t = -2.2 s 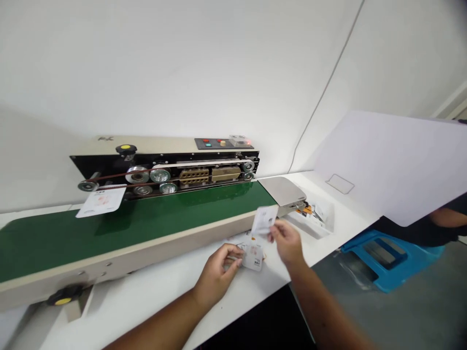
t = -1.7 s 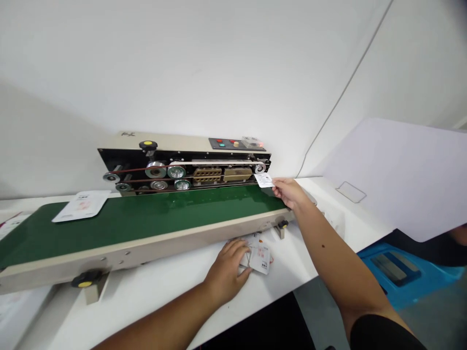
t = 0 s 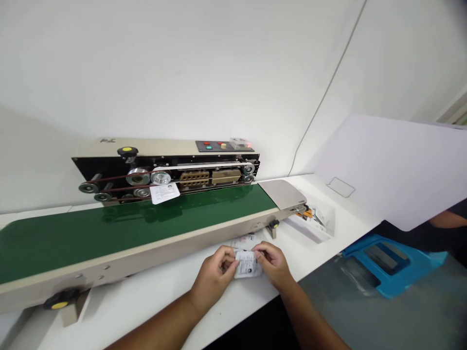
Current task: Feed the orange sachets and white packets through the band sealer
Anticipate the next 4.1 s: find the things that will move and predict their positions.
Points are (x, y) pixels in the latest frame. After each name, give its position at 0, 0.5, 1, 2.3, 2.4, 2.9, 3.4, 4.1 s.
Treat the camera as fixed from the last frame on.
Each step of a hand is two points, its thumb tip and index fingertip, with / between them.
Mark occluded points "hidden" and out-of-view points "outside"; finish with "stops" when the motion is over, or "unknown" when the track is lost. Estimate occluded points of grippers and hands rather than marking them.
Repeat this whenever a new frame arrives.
white printed packet: (247, 263) (248, 264) (270, 206) (219, 184) stops
white printed packet: hidden hidden (245, 250) (235, 257) (236, 254) (244, 252) (251, 262) (274, 190)
left hand: (238, 261)/(237, 259) (240, 258)/(241, 255) (244, 268)/(243, 259) (231, 263)/(242, 254) (232, 259)/(239, 252) (234, 253)/(234, 246) (241, 258)/(239, 255) (243, 259)/(240, 255)
right hand: (256, 252)/(251, 252) (260, 253)/(259, 250) (271, 216)/(269, 214) (234, 263)/(230, 249) (240, 257)/(234, 251) (254, 246)/(252, 237) (259, 249)/(258, 247) (278, 196)/(277, 191)

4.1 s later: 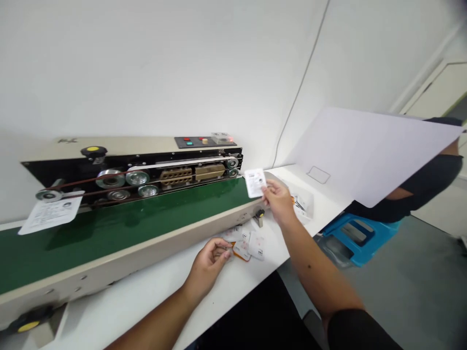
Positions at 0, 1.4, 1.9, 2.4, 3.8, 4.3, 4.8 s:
white printed packet: (255, 182) (200, 181) (200, 181) (200, 181) hidden hidden hidden
white printed packet: (242, 241) (225, 242) (224, 243) (225, 241) (252, 168) (229, 172) (229, 172)
left hand: (230, 251)/(227, 247) (219, 246)/(226, 239) (217, 242)/(214, 234) (219, 243)/(213, 240) (225, 255)/(230, 253) (227, 258)/(230, 241) (221, 252)/(230, 244)
right hand: (260, 188)/(259, 183) (228, 246)/(225, 241) (236, 244)/(232, 232) (238, 243)/(236, 228) (256, 169)/(255, 168) (250, 184)/(247, 181) (229, 248)/(223, 234)

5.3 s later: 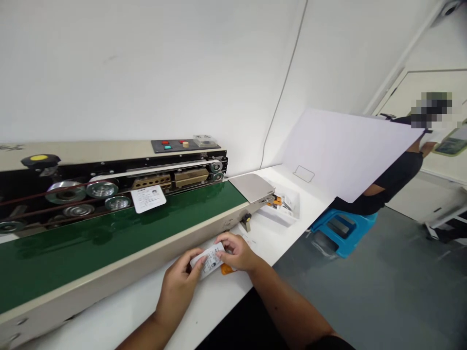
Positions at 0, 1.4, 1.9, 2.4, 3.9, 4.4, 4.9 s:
white printed packet: (208, 260) (215, 223) (232, 175) (211, 183) stops
white printed packet: (235, 254) (235, 254) (235, 254) (235, 254) (214, 258) (226, 265) (241, 187)
left hand: (203, 257)/(203, 253) (213, 256)/(207, 248) (209, 262)/(210, 260) (210, 263)/(211, 261) (212, 265)/(213, 256) (213, 268)/(212, 254) (215, 272)/(212, 261)
right hand: (216, 255)/(215, 245) (225, 231)/(222, 226) (239, 180)/(240, 181) (243, 206)/(240, 202) (223, 253)/(217, 254) (228, 258)/(221, 256) (246, 188)/(243, 186)

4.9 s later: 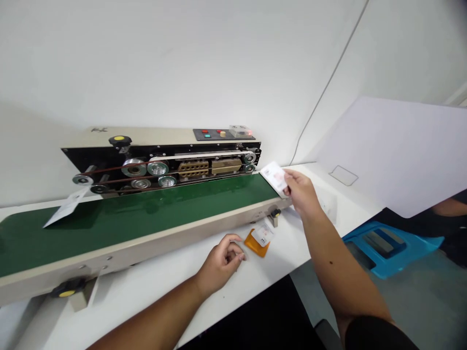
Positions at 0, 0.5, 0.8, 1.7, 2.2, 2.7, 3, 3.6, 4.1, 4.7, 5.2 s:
white printed packet: (275, 178) (247, 172) (247, 172) (247, 172) (247, 172) (247, 172) (247, 172) (247, 172) hidden hidden hidden
white printed packet: (263, 233) (263, 233) (261, 235) (254, 255) (249, 248) (248, 222) (260, 172) (222, 179) stops
orange sachet: (255, 244) (255, 244) (255, 244) (255, 244) (255, 244) (255, 244) (255, 244) (239, 238) (237, 240) (252, 252) (256, 245)
left hand: (243, 255)/(240, 245) (245, 260)/(245, 251) (246, 261)/(247, 262) (245, 254)/(246, 242) (245, 253)/(238, 244) (244, 254)/(239, 248) (242, 254)/(241, 250) (241, 257)/(241, 262) (238, 250)/(238, 254) (245, 244)/(242, 235) (249, 239)/(238, 231)
right hand: (280, 180)/(276, 178) (274, 186)/(273, 181) (258, 249)/(258, 232) (258, 258)/(252, 239) (257, 241)/(254, 236) (261, 221)/(258, 220) (265, 169)/(266, 167) (246, 247)/(241, 233) (242, 250)/(235, 244) (261, 240)/(250, 241) (252, 236)/(250, 230)

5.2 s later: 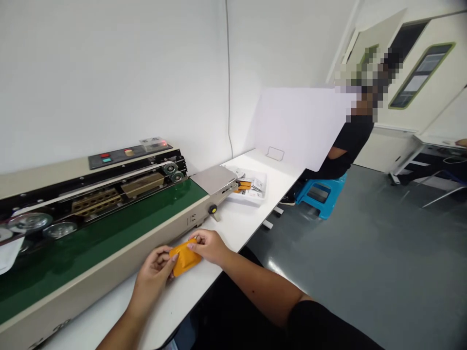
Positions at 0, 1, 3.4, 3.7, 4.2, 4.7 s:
orange sachet: (185, 257) (190, 184) outside stops
left hand: (178, 255)/(172, 250) (143, 340)/(142, 327) (134, 326)/(161, 306) (152, 313)/(169, 303) (146, 308)/(169, 290) (145, 301)/(166, 284)
right hand: (188, 248)/(188, 243) (195, 168)/(197, 168) (241, 184)/(243, 182) (237, 181)/(240, 177) unknown

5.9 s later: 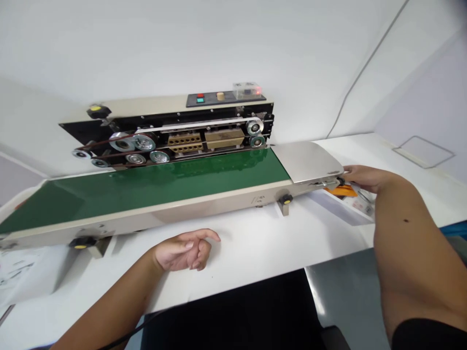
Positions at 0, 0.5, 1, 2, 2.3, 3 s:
bunch of orange sachets and white packets: (346, 192) (346, 192) (346, 192) (361, 172) (365, 167) (408, 150)

